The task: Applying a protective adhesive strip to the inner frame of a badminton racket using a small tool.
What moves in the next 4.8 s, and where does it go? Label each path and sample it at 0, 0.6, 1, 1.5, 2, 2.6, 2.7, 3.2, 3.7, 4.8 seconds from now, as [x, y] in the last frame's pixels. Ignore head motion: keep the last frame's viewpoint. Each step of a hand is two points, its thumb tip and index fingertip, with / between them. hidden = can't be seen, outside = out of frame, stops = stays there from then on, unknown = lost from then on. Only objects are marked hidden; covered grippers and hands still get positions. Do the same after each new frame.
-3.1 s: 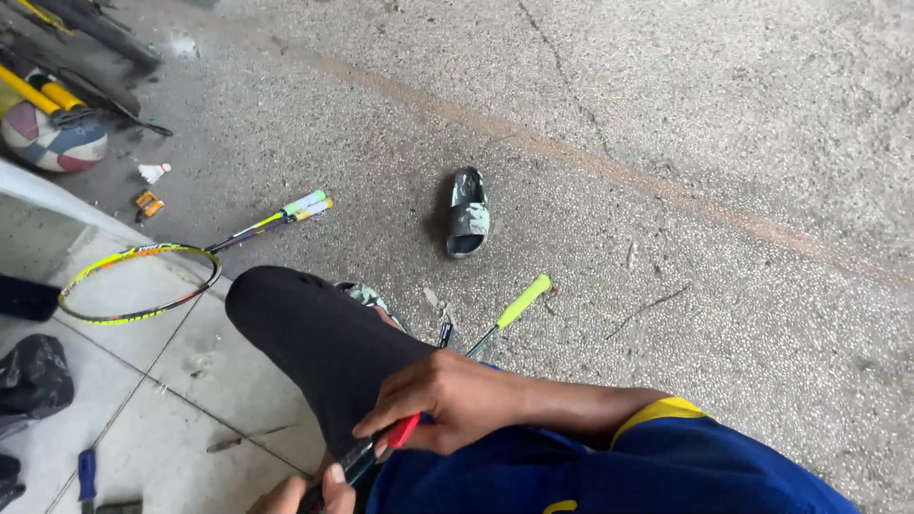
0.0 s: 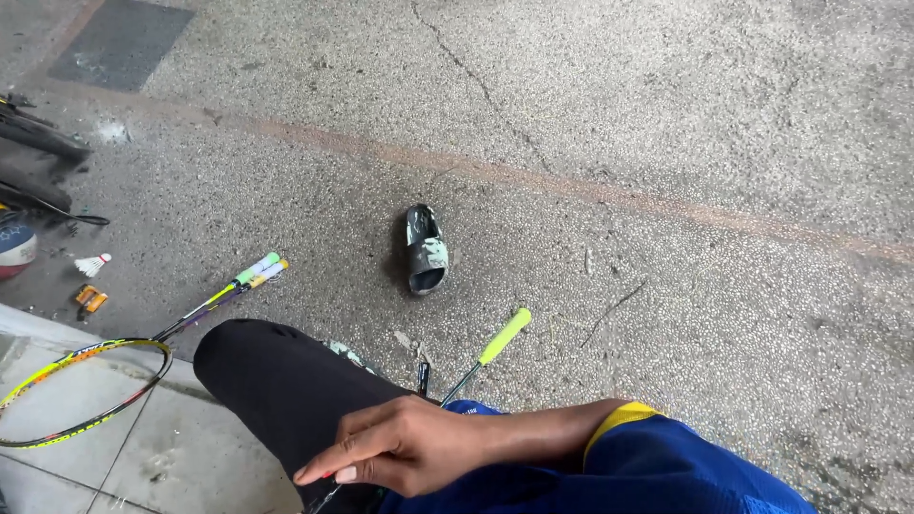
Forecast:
teal badminton racket with neon yellow grip: [451, 394] [446, 393] [442, 395] [356, 495] [362, 493] [357, 496] [361, 499] [361, 508] [362, 510] [366, 496]
red utility knife: [330, 475] [322, 476] [329, 474] [362, 464] [385, 463] [410, 461] [414, 461] [426, 460] [427, 458] [414, 453]
right hand: [348, 480]/[312, 480] [341, 481]/[304, 482] [345, 482]/[307, 478] [372, 467]/[339, 465] [384, 466]/[339, 470] [424, 482]/[388, 496] [424, 486]/[390, 497] [423, 497]/[388, 510] [428, 494]/[390, 513] [420, 462]/[385, 473]

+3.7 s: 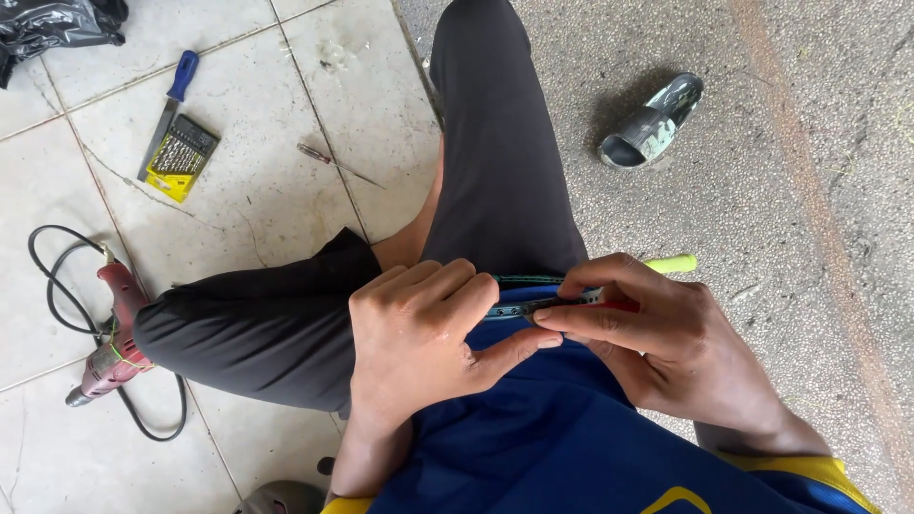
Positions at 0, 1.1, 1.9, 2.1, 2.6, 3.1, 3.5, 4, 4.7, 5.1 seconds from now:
teal badminton racket with neon yellow grip: [514, 304] [522, 295] [465, 303] [459, 299] [469, 244] [448, 282] [458, 281] [469, 301] [464, 312] [469, 311]
red utility knife: [606, 303] [588, 288] [528, 288] [529, 287] [548, 241] [545, 238] [533, 287] [556, 290] [548, 293] [548, 296]
left hand: [557, 315]/[465, 322] [548, 302]/[461, 314] [393, 299]/[403, 312] [362, 302]/[356, 294] [326, 217]/[342, 273] [406, 308]/[340, 341] [428, 289]/[377, 315] [470, 307]/[397, 335] [483, 315]/[399, 342] [493, 307]/[419, 341]
right hand: [576, 332]/[541, 326] [579, 298]/[553, 287] [507, 306]/[498, 287] [508, 302]/[499, 285] [523, 250]/[515, 232] [515, 239]/[507, 231] [530, 298]/[498, 268] [510, 318]/[493, 305] [515, 327]/[490, 310] [508, 328]/[493, 315]

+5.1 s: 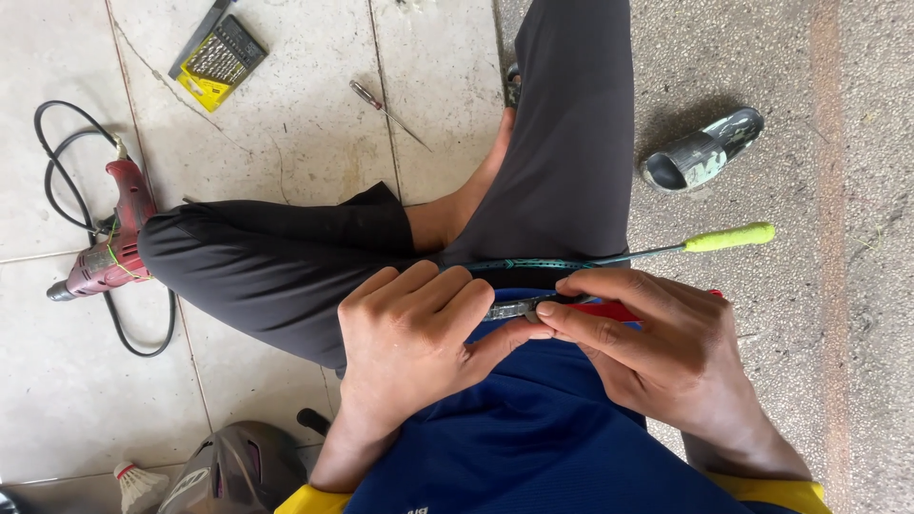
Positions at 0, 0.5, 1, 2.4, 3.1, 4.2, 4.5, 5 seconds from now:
red utility knife: [608, 310] [601, 309] [600, 304] [601, 301] [603, 293] [599, 323] [577, 358] [570, 294]
left hand: [548, 307]/[463, 323] [542, 301]/[455, 321] [549, 313]/[452, 322] [547, 318]/[452, 325] [532, 298]/[455, 322] [538, 302]/[461, 314] [520, 298]/[476, 314] [533, 294]/[476, 315]
right hand: [552, 330]/[546, 315] [548, 326]/[546, 318] [552, 330]/[540, 318] [564, 323]/[546, 313] [556, 304]/[547, 297] [551, 322]/[551, 277] [569, 320]/[550, 301] [559, 307]/[557, 294]

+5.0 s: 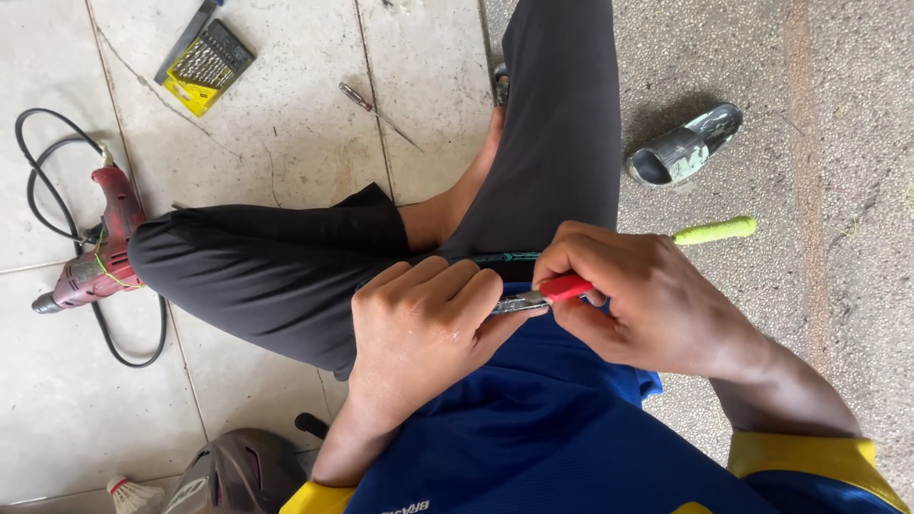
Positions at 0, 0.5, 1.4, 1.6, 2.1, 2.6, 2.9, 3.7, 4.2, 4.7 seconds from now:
teal badminton racket with neon yellow grip: [517, 300] [518, 301] [529, 255] [532, 241] [532, 238] [527, 242] [526, 244] [528, 247] [535, 255] [539, 261]
red utility knife: [566, 288] [564, 263] [586, 224] [590, 211] [594, 206] [593, 213] [593, 215] [589, 217] [600, 223] [602, 232]
left hand: [529, 289]/[473, 310] [527, 298]/[502, 277] [485, 282]/[457, 270] [445, 197]/[486, 175] [477, 241]/[487, 239] [347, 201]/[364, 237] [294, 152]/[337, 198] outside [463, 294]/[482, 251] [473, 285]/[474, 273]
right hand: [555, 302]/[553, 288] [533, 277]/[551, 291] [563, 199]/[560, 227] [566, 187]/[561, 212] [571, 183]/[561, 207] [568, 187]/[556, 214] [569, 191]/[555, 215] [559, 196]/[550, 213] [572, 202]/[561, 219] [579, 209]/[566, 230]

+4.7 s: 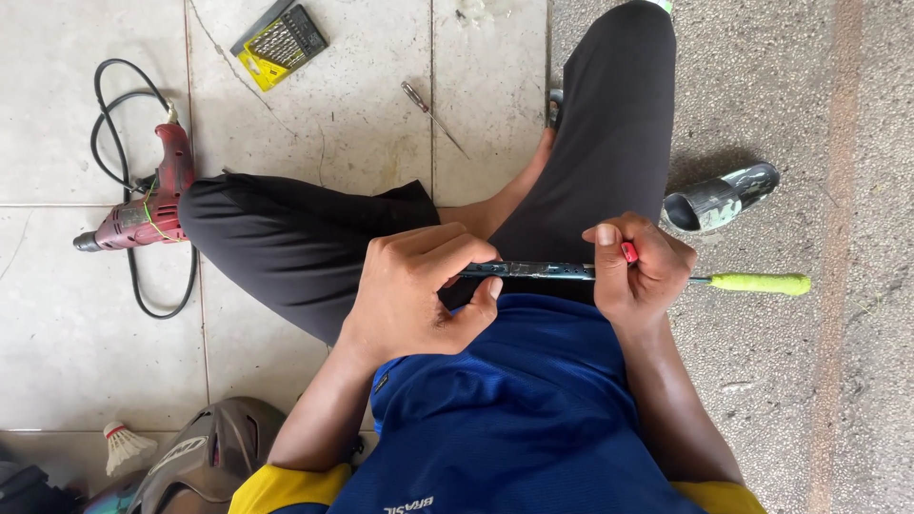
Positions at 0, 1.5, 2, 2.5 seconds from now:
teal badminton racket with neon yellow grip: [560, 271] [629, 268] [651, 243] [572, 262]
red utility knife: [628, 253] [690, 245] [720, 222] [664, 257]
right hand: [607, 227]/[592, 246] [674, 232]/[660, 241] [700, 204]/[687, 219] [639, 236]/[642, 262]

